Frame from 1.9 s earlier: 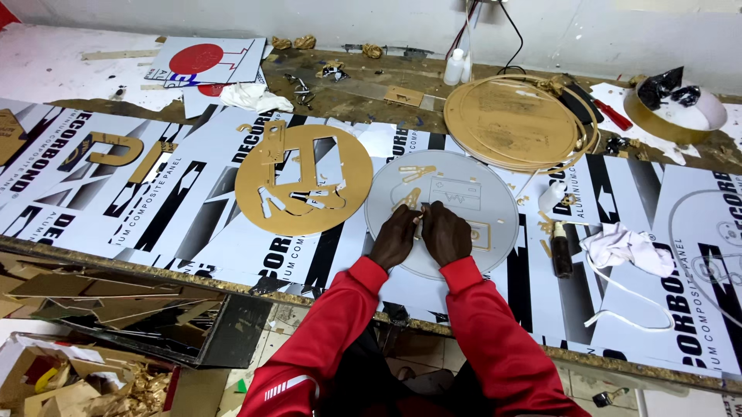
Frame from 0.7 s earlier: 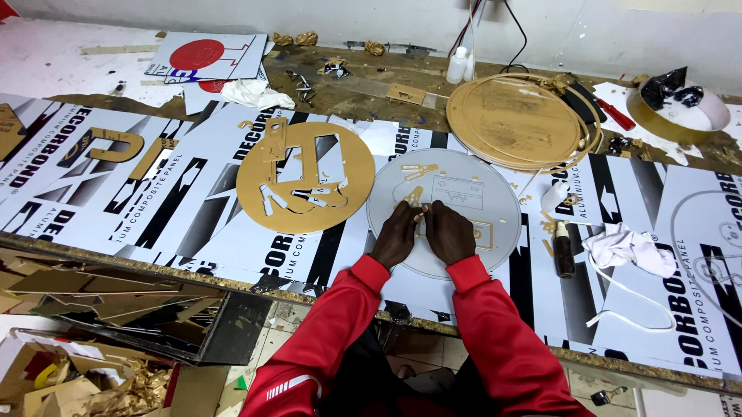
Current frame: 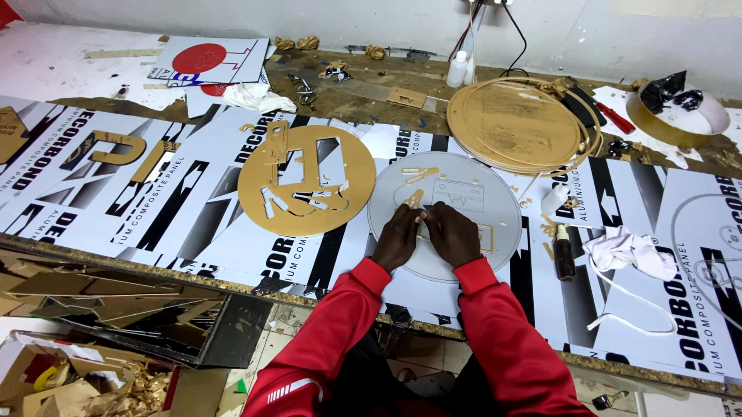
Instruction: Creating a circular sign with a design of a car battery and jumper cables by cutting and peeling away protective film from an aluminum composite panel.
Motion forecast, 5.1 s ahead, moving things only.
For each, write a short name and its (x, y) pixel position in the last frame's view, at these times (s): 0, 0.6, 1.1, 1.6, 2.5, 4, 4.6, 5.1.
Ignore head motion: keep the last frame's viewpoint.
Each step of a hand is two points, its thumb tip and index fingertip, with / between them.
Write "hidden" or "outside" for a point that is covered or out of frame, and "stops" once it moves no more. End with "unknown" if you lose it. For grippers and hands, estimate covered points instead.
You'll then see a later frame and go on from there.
orange utility knife: hidden hidden hidden hidden (450, 218) (438, 226) (448, 254) (448, 252)
left hand: (419, 218)/(427, 214) (415, 214)/(423, 210) (417, 217)/(424, 216) (419, 217)/(427, 214) (421, 219)/(429, 215) (416, 217)/(425, 207) (417, 217)/(424, 205) (411, 212)/(419, 201)
right hand: (427, 214)/(434, 221) (437, 202)/(438, 211) (437, 210)/(437, 210) (447, 207)/(446, 207) (435, 217)/(436, 204) (423, 218)/(424, 220) (427, 218)/(429, 216) (430, 217)/(432, 216)

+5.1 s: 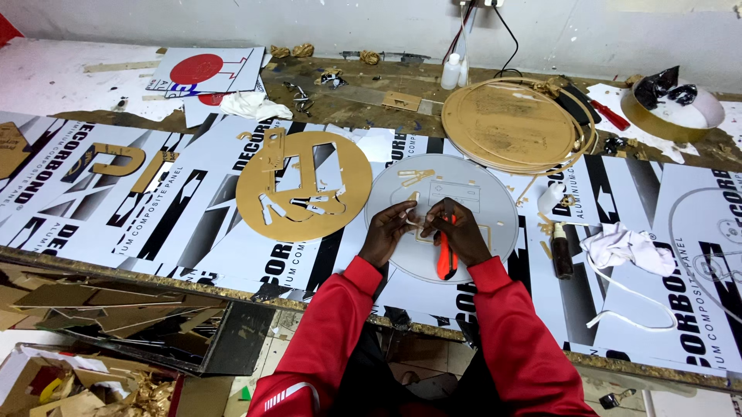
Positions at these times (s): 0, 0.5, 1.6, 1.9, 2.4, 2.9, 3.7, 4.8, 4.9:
orange utility knife: (444, 251) (497, 258) (587, 276) stops
small white glue bottle: (551, 197) (551, 197) (547, 189) (529, 195) (445, 230) (437, 233) (433, 230) (424, 216) (425, 216)
thin curved gold cable cutout: (412, 218) (410, 214) (408, 206) (414, 210) (418, 236) (406, 236) (385, 232) (381, 213) (381, 214)
left hand: (407, 212)/(415, 202) (402, 211)/(410, 199) (405, 215)/(404, 199) (413, 217)/(411, 198) (417, 242)/(423, 219) (407, 242)/(402, 211) (381, 234)/(380, 207) (375, 224)/(366, 202) (375, 224)/(367, 202)
right hand: (426, 217)/(428, 216) (468, 216)/(472, 206) (531, 191)/(566, 174) (515, 189)/(519, 182) (428, 231)/(429, 224) (419, 233)/(420, 228) (424, 235)/(425, 221) (415, 213)/(421, 209) (414, 214)/(421, 210)

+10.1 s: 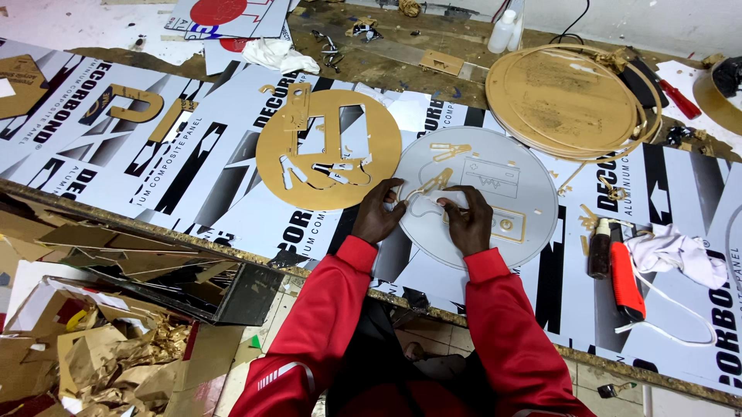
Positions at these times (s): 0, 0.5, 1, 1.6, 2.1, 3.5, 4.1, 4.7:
small white glue bottle: (453, 199) (452, 201) (452, 203) (452, 204) (452, 204) (457, 206) (462, 206) (468, 206)
right hand: (440, 198)/(445, 191) (439, 200)/(443, 195) (436, 203)/(443, 197) (437, 203)/(443, 198) (440, 203)/(445, 199) (448, 202)/(452, 201) (451, 201)/(454, 202) (456, 199)/(462, 199)

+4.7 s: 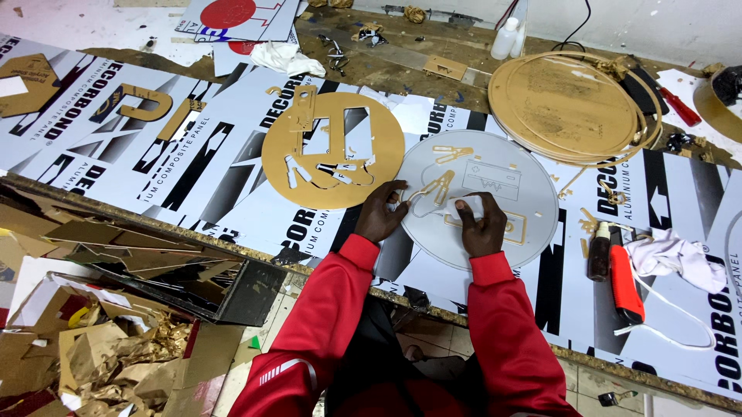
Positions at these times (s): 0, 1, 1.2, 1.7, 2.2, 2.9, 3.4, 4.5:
small white glue bottle: (471, 206) (479, 209) (480, 209) (482, 210) (480, 210) (474, 211) (471, 210) (516, 184)
right hand: (459, 199)/(464, 200) (467, 198)/(474, 200) (468, 198)/(476, 201) (472, 200)/(479, 205) (468, 201)/(474, 203) (461, 205)/(468, 203) (457, 205)/(465, 203) (505, 187)/(525, 170)

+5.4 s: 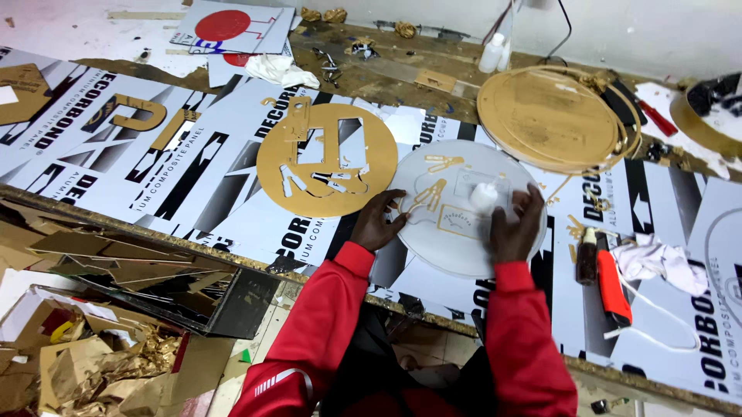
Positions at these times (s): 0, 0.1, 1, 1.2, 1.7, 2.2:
thin curved gold cable cutout: (412, 208) (412, 209) (422, 218) stops
right hand: (500, 209)/(531, 184) (490, 213)/(492, 196) (440, 219)/(438, 219) (442, 222)/(440, 221) stops

